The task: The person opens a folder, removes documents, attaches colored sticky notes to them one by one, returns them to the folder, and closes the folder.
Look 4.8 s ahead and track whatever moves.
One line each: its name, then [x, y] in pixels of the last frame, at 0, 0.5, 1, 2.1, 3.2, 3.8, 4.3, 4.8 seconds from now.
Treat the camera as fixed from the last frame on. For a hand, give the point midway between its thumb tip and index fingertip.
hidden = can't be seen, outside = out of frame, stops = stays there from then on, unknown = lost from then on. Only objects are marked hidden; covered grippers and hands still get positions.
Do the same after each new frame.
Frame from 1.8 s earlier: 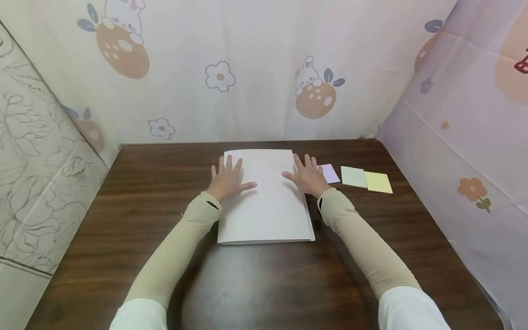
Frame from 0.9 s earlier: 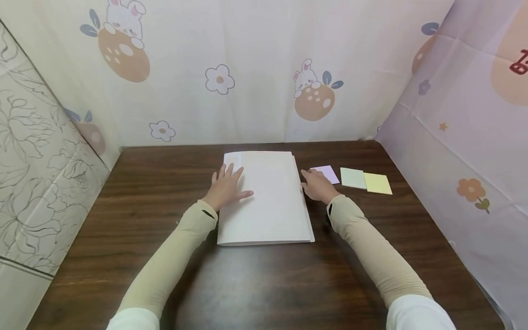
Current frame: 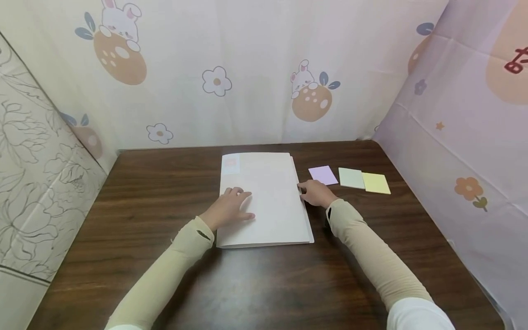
white folder with metal clip: [263, 199] [263, 199] [263, 199] [253, 190] [221, 198] stops
left hand: [260, 206] [264, 233] [259, 238] [239, 224] [163, 192] [126, 201] [146, 222] [170, 226]
right hand: [307, 191] [306, 191] [306, 192] [297, 194] [293, 197] stops

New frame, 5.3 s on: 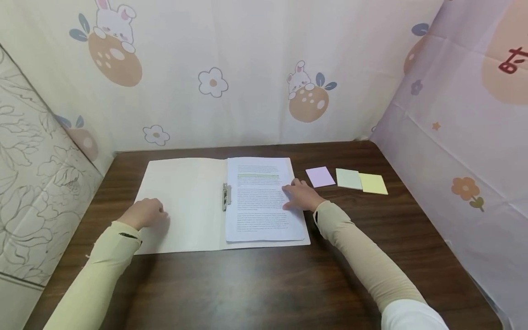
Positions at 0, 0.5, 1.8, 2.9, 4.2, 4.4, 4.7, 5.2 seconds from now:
left hand: [168, 217] [176, 193] [231, 195] [231, 197] [232, 196] [231, 195] [228, 194] [230, 187]

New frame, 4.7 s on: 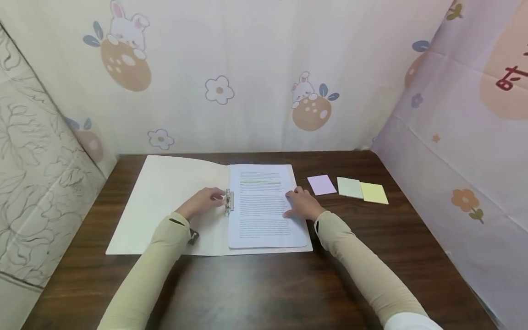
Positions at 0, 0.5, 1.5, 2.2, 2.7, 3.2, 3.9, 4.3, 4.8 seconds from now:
left hand: [231, 199] [234, 192] [237, 190] [237, 204] [236, 216] [243, 223] [250, 222] [251, 221] [241, 213]

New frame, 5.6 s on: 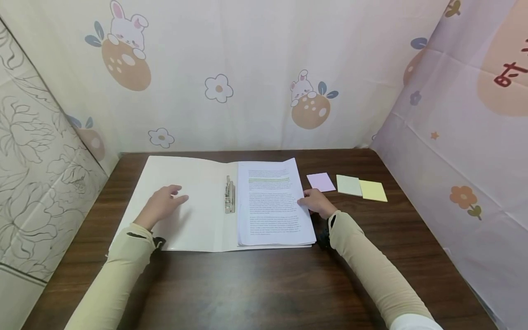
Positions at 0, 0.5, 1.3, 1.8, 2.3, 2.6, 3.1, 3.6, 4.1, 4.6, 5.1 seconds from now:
white folder with metal clip: [219, 204] [219, 204] [220, 204] [210, 201] [187, 199] [175, 199] [160, 200] stops
left hand: [190, 192] [156, 195] [142, 202] [128, 187] [96, 176] [82, 174] [62, 170] [78, 167] [144, 167] [187, 175] [215, 183]

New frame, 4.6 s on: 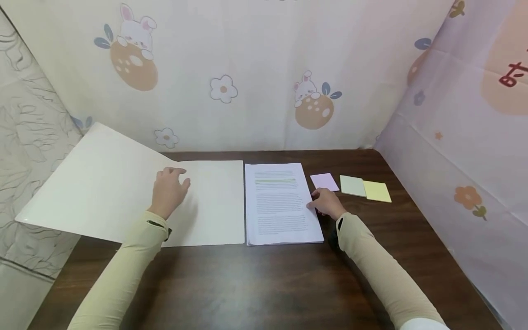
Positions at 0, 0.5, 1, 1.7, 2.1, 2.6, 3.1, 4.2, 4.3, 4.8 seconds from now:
left hand: [192, 175] [219, 183] [239, 194] [258, 204] stops
right hand: [319, 201] [313, 201] [312, 205] [311, 206] [311, 206] [313, 198] [330, 182] [333, 187] [334, 186] [342, 181]

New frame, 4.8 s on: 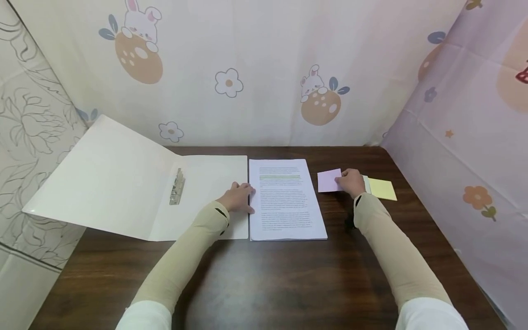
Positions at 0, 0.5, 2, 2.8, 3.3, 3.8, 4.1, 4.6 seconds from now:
purple sticky note pad: [329, 181] [329, 176] [291, 183] [278, 187] [275, 190] [272, 192] [272, 194] [273, 199]
left hand: [262, 201] [261, 199] [272, 183] [278, 183] [280, 186] [280, 190] [280, 192] [280, 188]
right hand: [347, 179] [348, 173] [309, 180] [296, 184] [291, 187] [280, 197] [278, 200] [284, 197]

